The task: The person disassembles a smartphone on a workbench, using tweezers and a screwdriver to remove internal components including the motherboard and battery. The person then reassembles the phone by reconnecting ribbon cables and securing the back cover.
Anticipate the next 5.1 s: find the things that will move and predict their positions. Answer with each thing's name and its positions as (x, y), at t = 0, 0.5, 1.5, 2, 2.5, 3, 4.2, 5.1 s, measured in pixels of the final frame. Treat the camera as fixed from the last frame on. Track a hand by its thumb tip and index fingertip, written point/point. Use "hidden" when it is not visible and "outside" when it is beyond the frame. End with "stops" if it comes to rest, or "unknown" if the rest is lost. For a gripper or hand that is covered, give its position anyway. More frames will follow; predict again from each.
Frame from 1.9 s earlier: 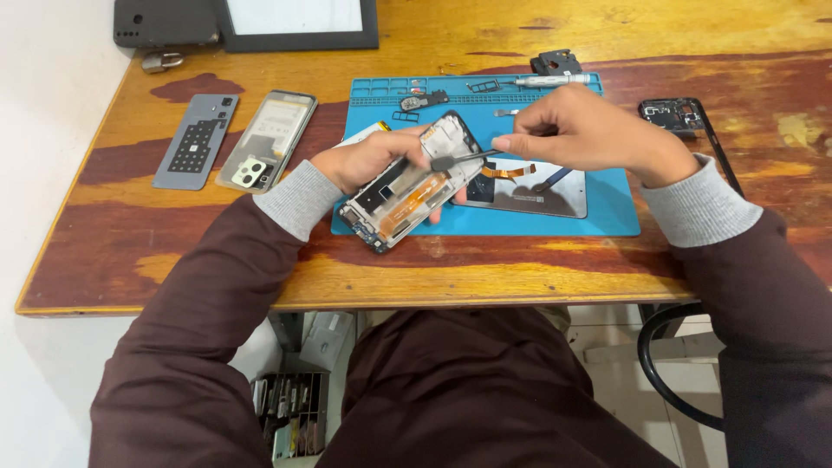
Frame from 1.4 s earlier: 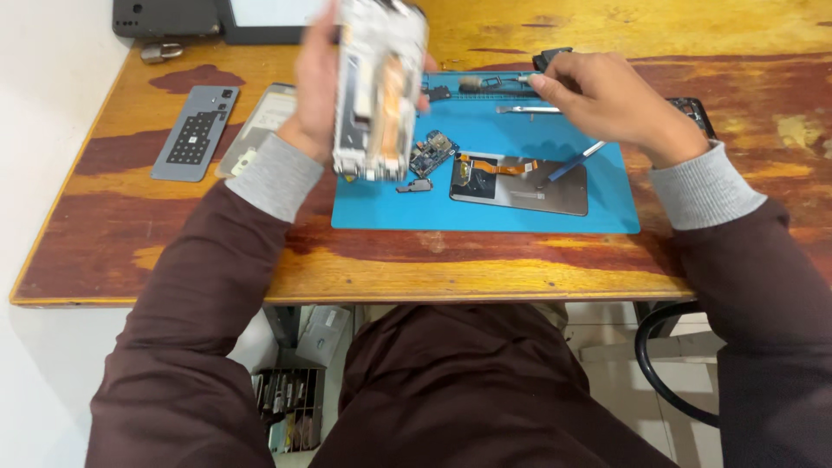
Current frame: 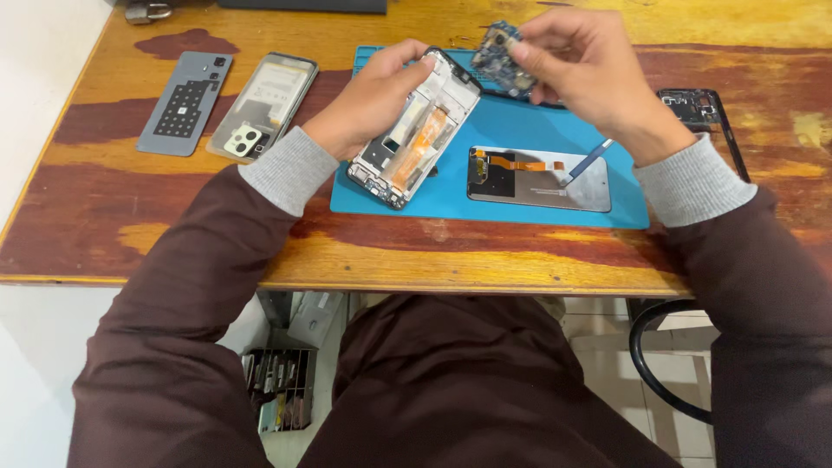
phone midframe with orange ribbon cable: (415, 129) (430, 128) (433, 128) (435, 123) stops
blue phone motherboard: (506, 60) (470, 60) (478, 47) (465, 73) (473, 75) (468, 76) (460, 75) (459, 70)
left hand: (431, 65)/(443, 69) (434, 38)/(454, 55) (416, 24)/(458, 36) (423, 30)/(464, 55) (478, 109)/(471, 25) (471, 97)/(476, 29) (453, 102)/(460, 30) (459, 97)/(460, 21)
right hand: (516, 54)/(508, 47) (491, 65)/(491, 54) (510, 45)/(509, 50) (489, 65)/(489, 69) (493, 66)/(511, 61) (488, 63)/(511, 60) (477, 122)/(480, 60) (475, 116)/(478, 55)

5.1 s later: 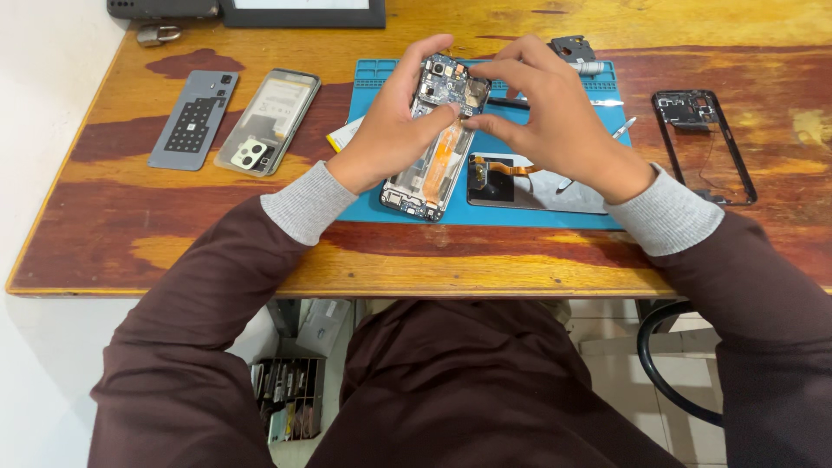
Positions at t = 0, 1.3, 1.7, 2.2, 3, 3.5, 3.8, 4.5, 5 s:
phone midframe with orange ribbon cable: (435, 138) (441, 123) (447, 123) (448, 126) (450, 125) (453, 123) (448, 124) (452, 123) (458, 126)
blue phone motherboard: (452, 87) (454, 70) (455, 71) (457, 74) (459, 73) (463, 72) (456, 75) (465, 70) (474, 77)
left hand: (455, 112)/(453, 40) (450, 85)/(442, 19) (454, 79)/(451, 38) (434, 56)/(454, 63) (457, 79)/(459, 64) (460, 78)/(464, 64) (451, 61)/(451, 73) (472, 114)/(465, 63) (473, 130)/(467, 69)
right hand: (470, 129)/(471, 72) (472, 105)/(492, 49) (479, 96)/(488, 111) (484, 85)/(484, 98) (487, 82)/(492, 99) (485, 85)/(505, 104) (480, 93)/(503, 108) (481, 96)/(489, 99) (482, 106)/(476, 99)

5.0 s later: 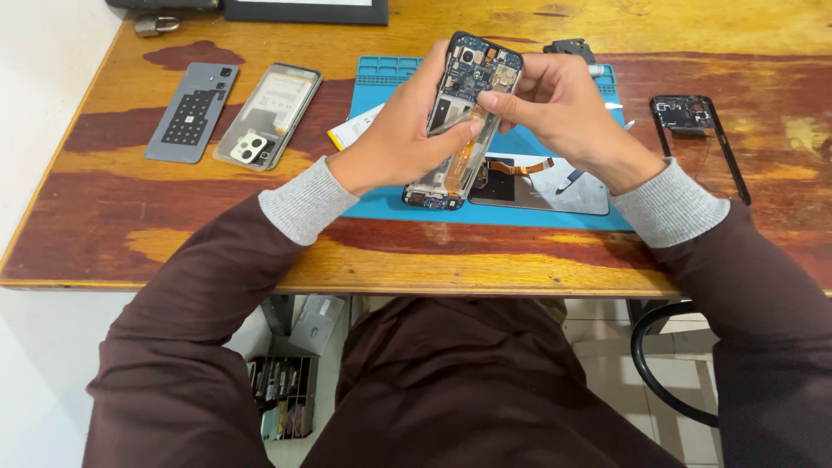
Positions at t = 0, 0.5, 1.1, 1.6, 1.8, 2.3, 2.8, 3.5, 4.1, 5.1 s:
left hand: (479, 126)/(475, 63) (475, 123)/(469, 50) (474, 121)/(470, 46) (477, 123)/(473, 47) (477, 122)/(473, 46) (477, 114)/(469, 53) (473, 109)/(466, 56) (473, 117)/(466, 53) (477, 114)/(472, 61) (479, 119)/(473, 55)
right hand: (488, 102)/(482, 94) (493, 89)/(491, 100) (490, 93)/(500, 48) (487, 96)/(494, 40) (486, 97)/(495, 33) (483, 94)/(494, 50) (482, 91)/(486, 58) (486, 98)/(485, 64) (491, 96)/(487, 55) (491, 105)/(484, 64)

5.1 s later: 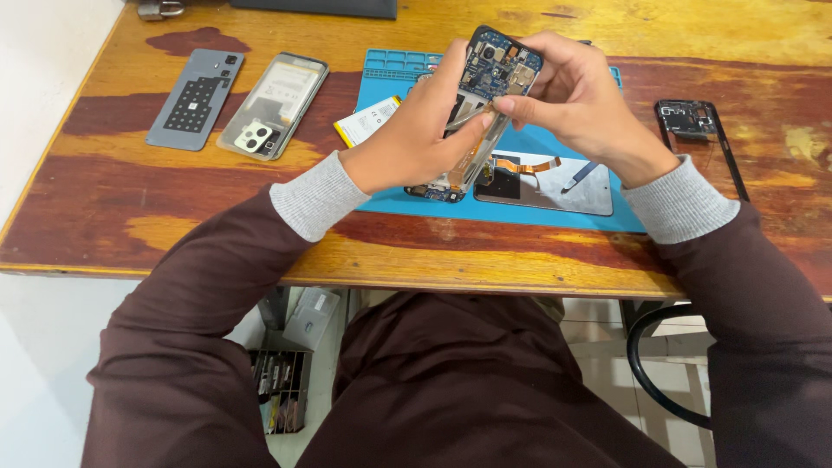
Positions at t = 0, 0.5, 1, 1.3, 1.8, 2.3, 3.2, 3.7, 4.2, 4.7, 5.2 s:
phone midframe with orange ribbon cable: (474, 114) (471, 125) (471, 129) (471, 131) (471, 134) (472, 134) (470, 137) (470, 138) (469, 143) (518, 98) (520, 104)
blue phone motherboard: (501, 68) (493, 73) (491, 73) (491, 75) (490, 78) (492, 79) (494, 84) (496, 87) (494, 90) (505, 42) (503, 51)
left hand: (492, 120)/(489, 55) (487, 98)/(484, 77) (484, 94)/(487, 72) (487, 100)/(488, 75) (484, 92)/(490, 75) (484, 96)/(484, 82) (485, 99)/(481, 84) (484, 103)/(485, 80) (485, 105)/(486, 85) (465, 73)/(483, 90) (480, 86)/(484, 102)
right hand: (503, 106)/(498, 65) (499, 110)/(488, 68) (497, 106)/(486, 68) (497, 108)/(489, 62) (501, 100)/(484, 65) (496, 111)/(484, 73) (492, 119)/(478, 81) (493, 120)/(478, 87) (493, 120)/(480, 90) (533, 49)/(530, 36) (537, 45)/(534, 44)

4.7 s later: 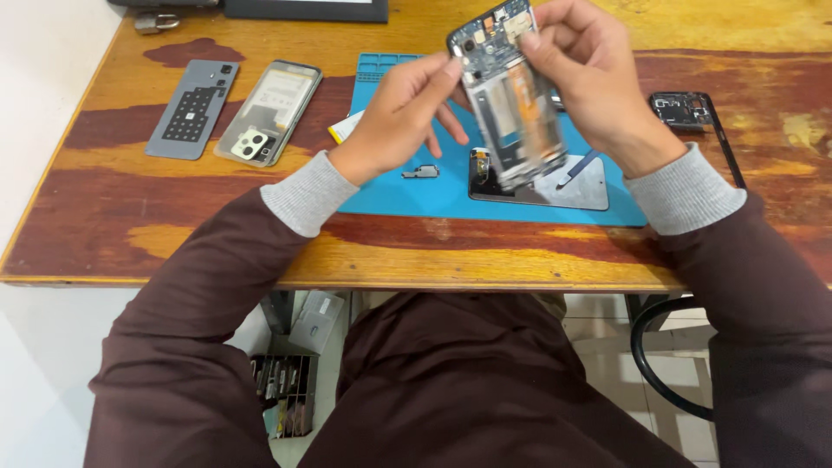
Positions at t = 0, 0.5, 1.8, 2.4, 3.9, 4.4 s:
phone midframe with orange ribbon cable: (508, 94) (511, 100) (472, 88) (421, 66) (419, 33) (421, 33)
blue phone motherboard: (493, 38) (492, 47) (451, 31) hidden hidden hidden
small phone speaker module: (421, 172) (421, 172) (421, 172) (421, 172) (455, 147) (478, 83)
left hand: (453, 71)/(473, 86) (469, 83)/(474, 99) (414, 31)/(435, 57) (398, 6)/(442, 11) (433, 56)/(407, 11) (424, 65)/outside
right hand: (522, 43)/(519, 31) (525, 39)/(523, 38) (510, 56)/(491, 72) (510, 92)/(477, 82) (454, 156)/(455, 137) (500, 61)/(492, 64)

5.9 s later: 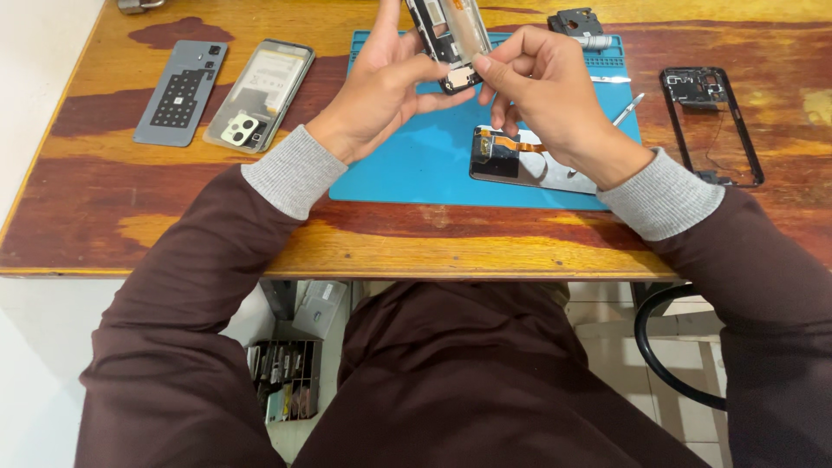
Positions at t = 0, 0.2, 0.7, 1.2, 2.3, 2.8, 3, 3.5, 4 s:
phone midframe with orange ribbon cable: (445, 21) (443, 22) (452, 26) (472, 17) (470, 24) (469, 25) (466, 26) (469, 20) (478, 27)
left hand: (441, 68)/outside (453, 70)/outside (454, 82)/outside (463, 88)/outside (462, 88)/(466, 27) (466, 98)/(475, 38) (464, 90)/(473, 44) (464, 87)/(474, 54) (466, 78)/(464, 51)
right hand: (482, 62)/(490, 72) (481, 65)/(490, 73) (498, 70)/(488, 52) (488, 69)/(495, 44) (485, 76)/(488, 47) (490, 76)/(490, 40) (486, 76)/(486, 45) (482, 76)/(481, 49) (489, 74)/(486, 58)

